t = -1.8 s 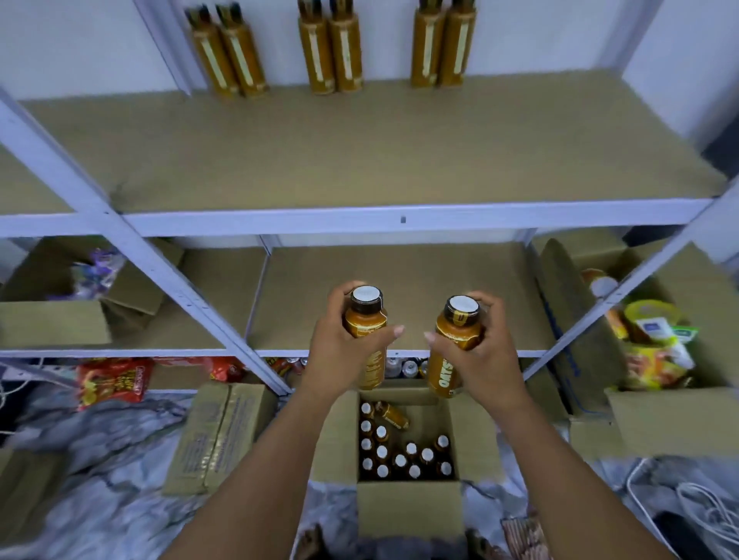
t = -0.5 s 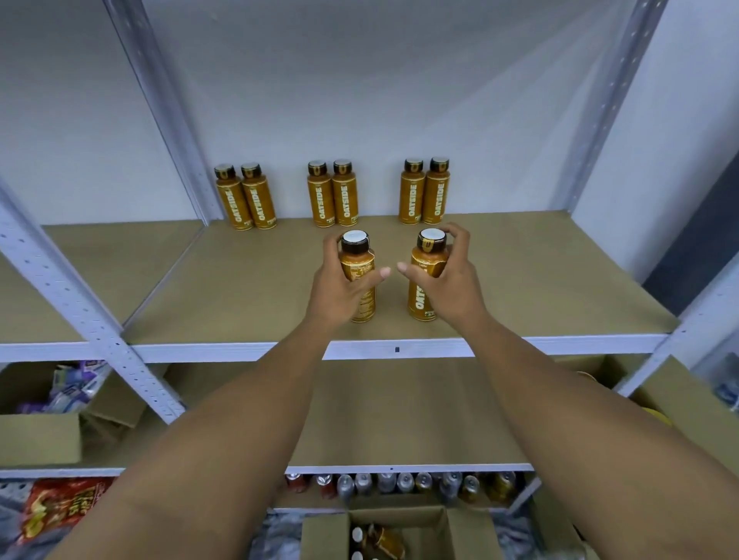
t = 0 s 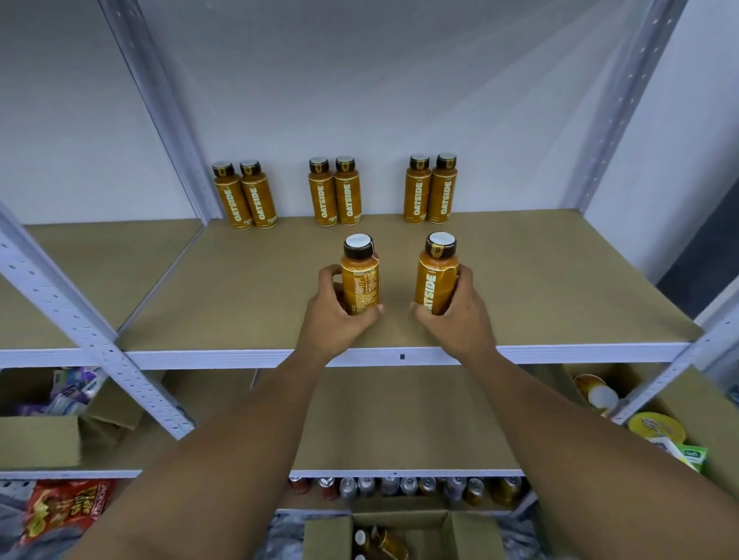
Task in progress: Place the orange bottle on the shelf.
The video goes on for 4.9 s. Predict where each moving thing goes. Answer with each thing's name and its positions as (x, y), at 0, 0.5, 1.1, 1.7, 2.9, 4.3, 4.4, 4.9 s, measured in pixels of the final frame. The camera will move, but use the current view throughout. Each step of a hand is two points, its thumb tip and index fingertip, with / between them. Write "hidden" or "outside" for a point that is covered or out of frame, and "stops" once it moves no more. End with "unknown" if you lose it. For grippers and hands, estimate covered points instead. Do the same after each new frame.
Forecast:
orange Oatside bottle: (360, 277) (358, 276) (358, 274) (358, 274) (358, 273) (379, 278) stops
orange Oatside bottle: (436, 276) (437, 275) (436, 276) (435, 275) (434, 274) (418, 277) stops
left hand: (384, 305)/(344, 266) (375, 307)/(351, 276) (384, 304)/(333, 254) (382, 305)/(334, 253) (378, 301)/(327, 250) (393, 311)/(354, 258) stops

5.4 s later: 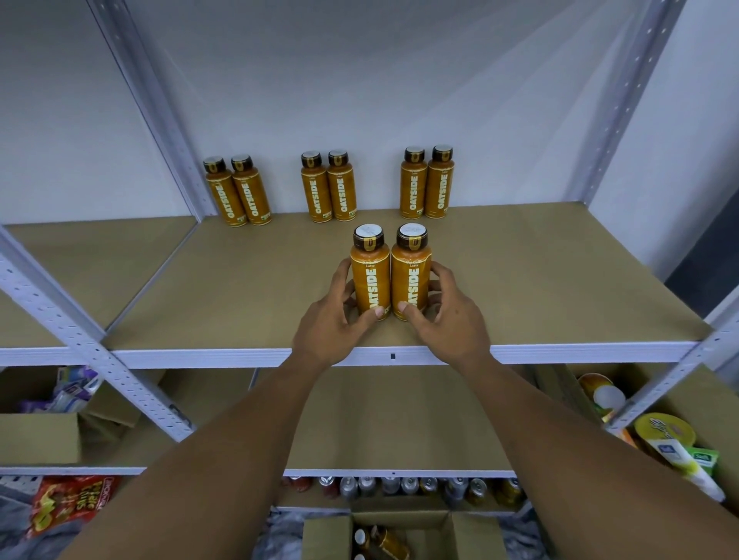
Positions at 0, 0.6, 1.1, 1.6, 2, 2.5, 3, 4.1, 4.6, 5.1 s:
orange Oatside bottle: (371, 271) (371, 272) (379, 269) (441, 249) (481, 229) (500, 205) (513, 189) (517, 180) stops
orange Oatside bottle: (410, 270) (410, 271) (418, 269) (478, 250) (516, 229) (533, 204) (542, 187) (545, 178) stops
left hand: (385, 306)/(347, 254) (380, 275)/(340, 214) (392, 273)/(370, 217) (458, 250)/(440, 195) (497, 230)/(481, 180) (517, 204)/(499, 159) (530, 187)/(514, 145) (531, 183)/(517, 139) (527, 203)/(490, 158) (464, 274)/(450, 257)
right hand: (399, 300)/(430, 261) (398, 278)/(434, 221) (405, 271)/(428, 214) (469, 249)/(494, 201) (508, 226)/(535, 184) (528, 202)/(552, 163) (539, 183)/(561, 146) (539, 182)/(567, 139) (544, 195)/(590, 167) (499, 270)/(507, 265)

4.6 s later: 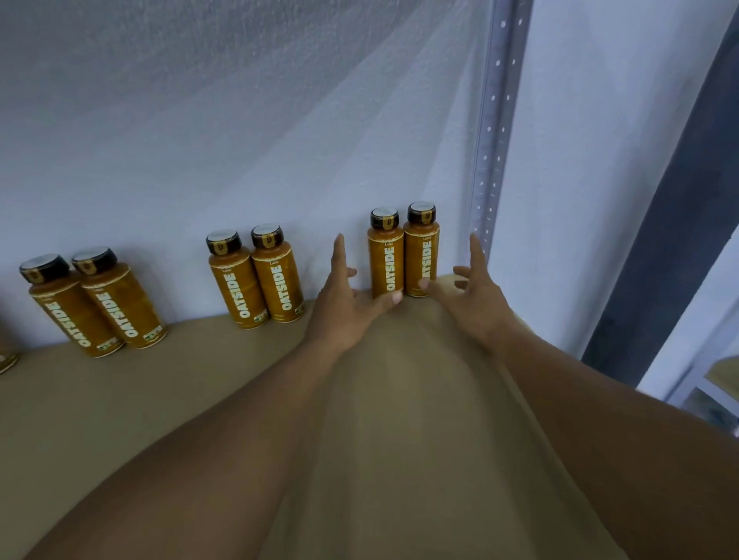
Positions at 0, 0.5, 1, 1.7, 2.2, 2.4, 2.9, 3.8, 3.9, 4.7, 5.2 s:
left hand: (400, 291)/(340, 233) (305, 439)/(292, 399) outside outside outside outside outside outside outside outside outside
right hand: (420, 277)/(472, 232) (361, 422)/(386, 392) outside outside outside outside outside outside outside outside unknown

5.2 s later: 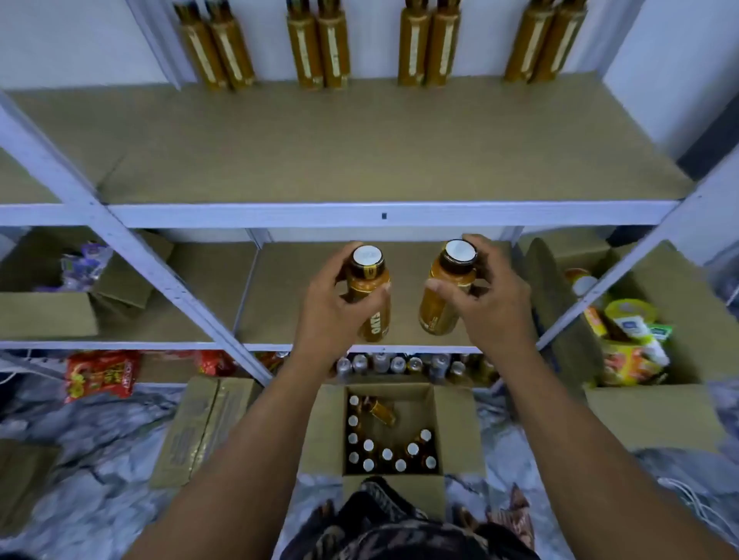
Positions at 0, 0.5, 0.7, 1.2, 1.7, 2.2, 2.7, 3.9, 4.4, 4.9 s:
orange Oatside bottle: (369, 292) (368, 156) (356, 133) (356, 121) (360, 114) (368, 106) stops
orange Oatside bottle: (447, 288) (457, 150) (446, 127) (435, 121) (433, 118) (428, 112) stops
left hand: (386, 289)/(366, 245) (391, 145)/(361, 88) (378, 115)/(350, 62) (375, 106)/(346, 63) (377, 151)/(331, 88) (389, 154)/(341, 108) (386, 160)/(346, 114) (386, 158)/(351, 119) stops
right hand: (429, 281)/(460, 235) (431, 134)/(471, 80) (421, 103)/(458, 54) (416, 96)/(448, 58) (418, 140)/(455, 84) (411, 135)/(457, 93) (413, 149)/(455, 100) (414, 153)/(447, 106) (405, 149)/(445, 106) (407, 148)/(450, 103)

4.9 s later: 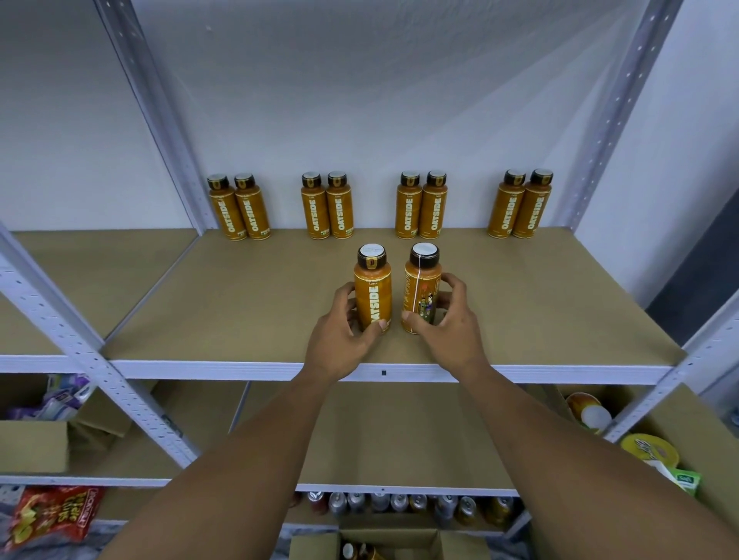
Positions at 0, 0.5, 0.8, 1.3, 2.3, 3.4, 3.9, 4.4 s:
left hand: (386, 321)/(355, 283) (386, 322)/(354, 282) (385, 321)/(355, 282) (386, 321)/(354, 282) (387, 321)/(354, 282) (387, 321)/(356, 281) (381, 304)/(345, 246) (380, 292)/(369, 240)
right hand: (405, 312)/(443, 273) (404, 312)/(443, 272) (402, 311)/(441, 273) (400, 310)/(442, 271) (404, 312)/(437, 278) (401, 314)/(430, 278) (401, 297)/(435, 244) (405, 291)/(420, 239)

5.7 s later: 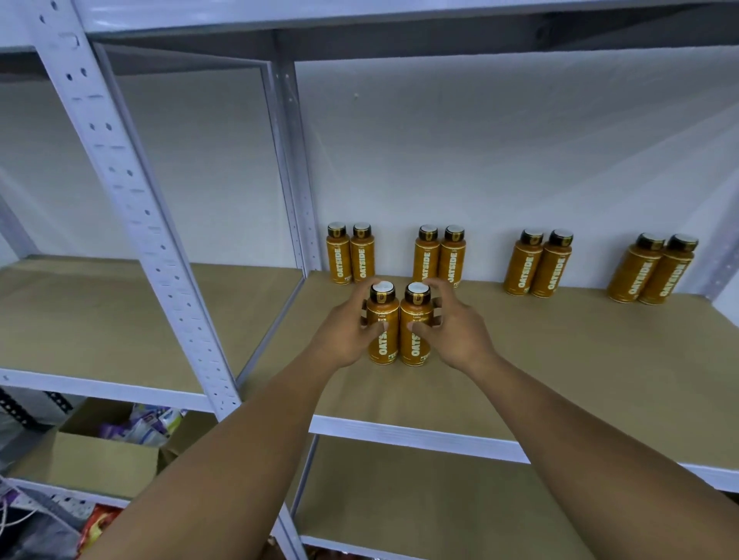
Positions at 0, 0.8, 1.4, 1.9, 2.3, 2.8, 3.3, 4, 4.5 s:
orange Oatside bottle: (383, 323) (360, 293) (360, 290) (359, 289) (359, 290) (359, 290) (359, 290) hidden hidden
orange Oatside bottle: (416, 324) (388, 293) (387, 291) (387, 290) (388, 292) (388, 292) (388, 292) hidden hidden
left hand: (386, 322)/(380, 276) (366, 293)/(356, 252) (365, 290)/(354, 250) (365, 291)/(351, 247) (356, 323)/(345, 311) (408, 398)/(397, 396) outside/(486, 540) outside outside
right hand: (407, 323)/(424, 279) (381, 293)/(396, 256) (380, 290)/(395, 253) (377, 291)/(397, 250) (397, 327)/(414, 314) (432, 401)/(438, 383) outside outside outside

